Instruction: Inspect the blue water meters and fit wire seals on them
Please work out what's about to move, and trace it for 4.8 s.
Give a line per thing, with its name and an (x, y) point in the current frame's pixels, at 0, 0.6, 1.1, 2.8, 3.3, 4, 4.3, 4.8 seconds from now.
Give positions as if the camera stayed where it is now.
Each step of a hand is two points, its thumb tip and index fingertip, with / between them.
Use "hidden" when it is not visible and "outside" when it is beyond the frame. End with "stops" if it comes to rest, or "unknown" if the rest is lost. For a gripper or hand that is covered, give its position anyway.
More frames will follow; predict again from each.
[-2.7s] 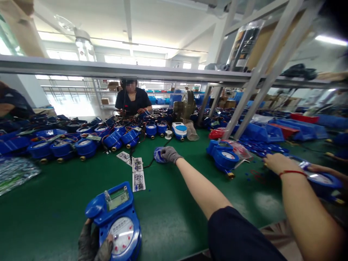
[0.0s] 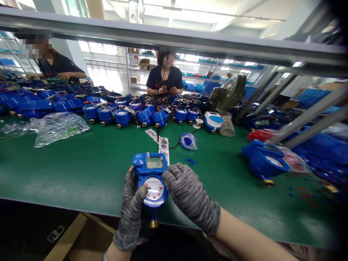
blue water meter: (152, 181) (151, 181) (151, 183) (149, 177) (154, 173) (148, 169) (151, 172) (150, 173)
left hand: (144, 181)/(135, 166) (147, 181)/(136, 167) (147, 179)/(133, 166) (159, 175)/(149, 155) (155, 187)/(143, 164) (149, 183)/(136, 164) (154, 185)/(140, 165) (154, 185)/(140, 165)
right hand: (163, 182)/(160, 178) (168, 188)/(166, 181) (202, 163)/(198, 162) (148, 191)/(141, 178) (202, 166)/(199, 163) (186, 166)/(184, 168) (172, 171)/(168, 171) (172, 179)/(166, 170)

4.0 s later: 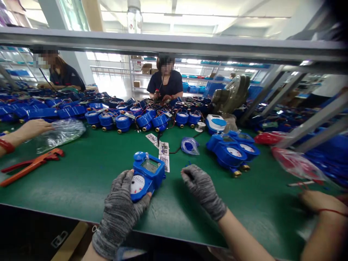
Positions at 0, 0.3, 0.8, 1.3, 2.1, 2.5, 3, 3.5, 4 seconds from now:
blue water meter: (145, 178) (147, 181) (146, 182) (148, 182) (148, 178) (149, 178) (150, 182) stops
left hand: (147, 192)/(133, 172) (151, 195)/(136, 174) (151, 195)/(136, 174) (150, 195)/(138, 174) (132, 183)/(143, 169) (139, 165)/(140, 157) (144, 162)/(146, 157) stops
right hand: (186, 173)/(183, 175) (170, 180)/(167, 179) (171, 188)/(164, 177) (162, 175)/(165, 187) (191, 160)/(189, 157) unknown

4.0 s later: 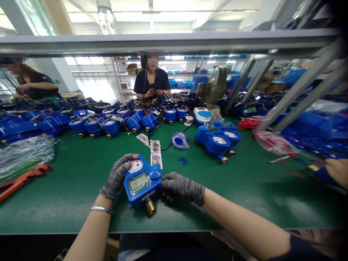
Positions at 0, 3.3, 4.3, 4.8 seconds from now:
blue water meter: (141, 181) (25, 177) stops
blue water meter: (214, 143) (147, 187) (152, 186) (149, 191)
left hand: (132, 162)/(135, 158) (153, 209)/(128, 194) (149, 212)/(147, 206) (151, 212)/(148, 206)
right hand: (157, 187)/(161, 191) (179, 159)/(181, 159) (157, 190)/(154, 189) (157, 205)/(154, 197)

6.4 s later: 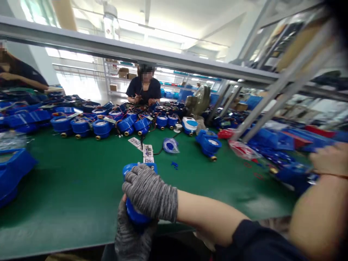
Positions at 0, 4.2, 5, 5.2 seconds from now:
blue water meter: (139, 194) hidden (141, 175) (142, 176)
right hand: (126, 195)/(129, 190) (162, 180)/(162, 179) (174, 165)/(172, 165) (163, 168)/(161, 167)

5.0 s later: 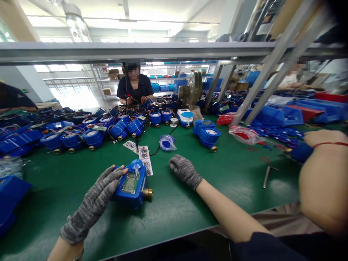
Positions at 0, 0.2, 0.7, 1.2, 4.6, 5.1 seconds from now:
blue water meter: (130, 184) (132, 184) (133, 184) (132, 183) (13, 202) (13, 202)
left hand: (117, 184)/(124, 170) (123, 179)/(127, 170) stops
right hand: (170, 164)/(169, 164) (158, 169)/(156, 169) (149, 176)/(144, 174) (155, 181)/(147, 176) unknown

